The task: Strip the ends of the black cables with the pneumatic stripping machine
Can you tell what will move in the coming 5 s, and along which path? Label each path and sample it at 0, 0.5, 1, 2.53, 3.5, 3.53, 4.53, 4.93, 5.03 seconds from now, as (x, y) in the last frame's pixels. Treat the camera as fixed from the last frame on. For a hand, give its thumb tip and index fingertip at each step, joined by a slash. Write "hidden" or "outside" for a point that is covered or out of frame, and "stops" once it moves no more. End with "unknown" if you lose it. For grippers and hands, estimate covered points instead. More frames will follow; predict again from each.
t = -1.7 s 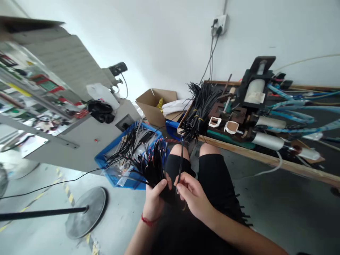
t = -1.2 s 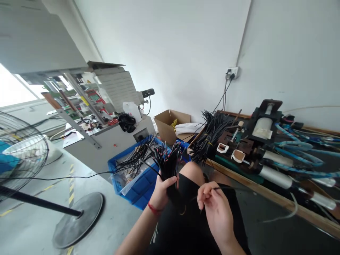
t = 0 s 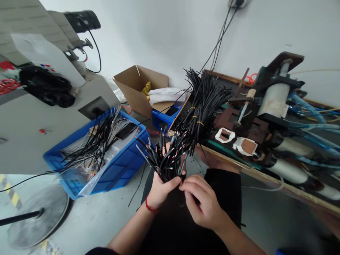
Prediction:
bundle of black cables: (169, 169) (166, 176) (169, 162) (177, 149) (180, 149) (180, 149) (166, 158) stops
single black cable: (182, 181) (180, 181) (213, 163) (226, 152) (222, 148) (222, 149) (193, 167) (197, 164) (198, 167)
left hand: (181, 177)/(180, 171) (179, 186)/(172, 173) (187, 173)/(182, 174) (187, 163)/(187, 152) unknown
right hand: (188, 193)/(180, 192) (179, 189)/(178, 186) (211, 168)/(203, 171) (229, 154)/(217, 159) (226, 151)/(214, 157) (226, 151)/(214, 157) (188, 173)/(192, 184) (195, 170)/(199, 179) (198, 172)/(202, 180)

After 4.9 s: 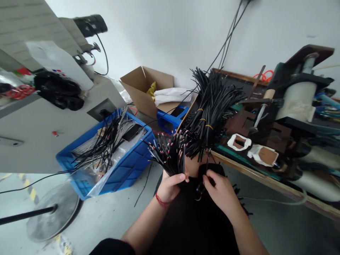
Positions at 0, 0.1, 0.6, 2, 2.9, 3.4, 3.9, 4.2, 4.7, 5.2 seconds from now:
bundle of black cables: (173, 163) (171, 162) (175, 161) (179, 164) (181, 163) (181, 165) (182, 164) (179, 160) (182, 166) (181, 167)
left hand: (186, 176)/(185, 176) (185, 175)/(183, 176) (190, 172)/(187, 177) (181, 173)/(185, 172) (187, 173)/(188, 162) (185, 173)/(184, 157) (188, 172)/(186, 159) (188, 173)/(185, 162) (186, 175)/(184, 161) (181, 174)/(184, 170)
right hand: (203, 176)/(208, 186) (207, 178)/(212, 187) (210, 178)/(217, 189) (189, 160)/(187, 163) (190, 161)/(185, 158) (196, 161)/(191, 161) (187, 162)/(184, 161) (179, 161)/(182, 163) (186, 159)/(181, 159) (189, 157)/(188, 169)

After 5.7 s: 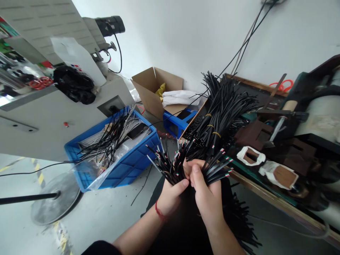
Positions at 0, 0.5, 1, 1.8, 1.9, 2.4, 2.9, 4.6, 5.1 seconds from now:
left hand: (189, 179)/(187, 178) (189, 178)/(188, 173) (186, 180)/(184, 166) (185, 182)/(185, 174) (185, 182)/(186, 178) (187, 183)/(188, 180) (187, 185)/(189, 181) (198, 180)/(194, 163) (199, 182)/(191, 160)
right hand: (195, 165)/(189, 167) (180, 173)/(183, 170) (181, 172)/(182, 174) (190, 171)/(190, 174) (196, 170)/(195, 173) (194, 168)/(195, 176) (196, 169)/(197, 173) (190, 168)/(191, 156) (194, 166)/(192, 161)

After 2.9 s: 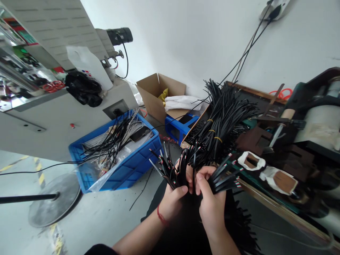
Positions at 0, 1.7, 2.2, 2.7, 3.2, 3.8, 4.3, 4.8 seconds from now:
left hand: (190, 188)/(191, 184) (200, 183)/(196, 167) (201, 185)/(194, 163) (200, 184)/(201, 174) (204, 184)/(196, 162) (204, 187)/(201, 169) (201, 188)/(202, 177) (203, 192)/(200, 184)
right hand: (199, 172)/(199, 176) (193, 171)/(194, 159) (197, 169)/(195, 164) (196, 167)/(200, 159) (191, 173)/(194, 169) (193, 170)/(194, 166) (202, 171)/(202, 166) (203, 169)/(209, 188)

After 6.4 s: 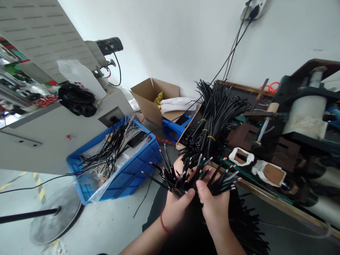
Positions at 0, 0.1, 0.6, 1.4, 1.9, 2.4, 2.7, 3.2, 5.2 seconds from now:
bundle of black cables: (188, 184) (188, 183) (188, 183) (188, 183) (189, 183) (189, 183) (189, 184) (194, 194) (230, 206)
left hand: (195, 187)/(195, 171) (195, 186)/(195, 172) (194, 189)/(189, 167) (194, 187)/(190, 170) (195, 187)/(194, 174) (195, 187)/(193, 171) (196, 188)/(194, 175) (193, 188)/(190, 180) (264, 222)/(261, 229)
right hand: (196, 176)/(199, 167) (191, 176)/(197, 168) (197, 174)/(202, 172) (198, 173)/(198, 169) (198, 171)/(197, 167) (196, 171)/(194, 169) (203, 170)/(199, 172) (217, 189)/(207, 194) (303, 219)/(283, 207)

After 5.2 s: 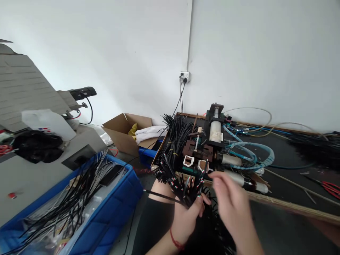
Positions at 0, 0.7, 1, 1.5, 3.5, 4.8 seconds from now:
bundle of black cables: (186, 195) (161, 191) (156, 188) (158, 179) (163, 190) (165, 193)
single black cable: (206, 176) (191, 178) (195, 173) (195, 169) (180, 178) (184, 185)
left hand: (200, 194)/(205, 202) (173, 188)/(173, 201) (168, 184)/(167, 191) (169, 181)/(167, 186) (173, 186)/(173, 191) (179, 190)/(176, 194)
right hand: (208, 182)/(206, 182) (190, 181)/(187, 189) (193, 174)/(189, 179) (197, 170)/(193, 181) (186, 192)/(187, 191) (172, 184)/(173, 187)

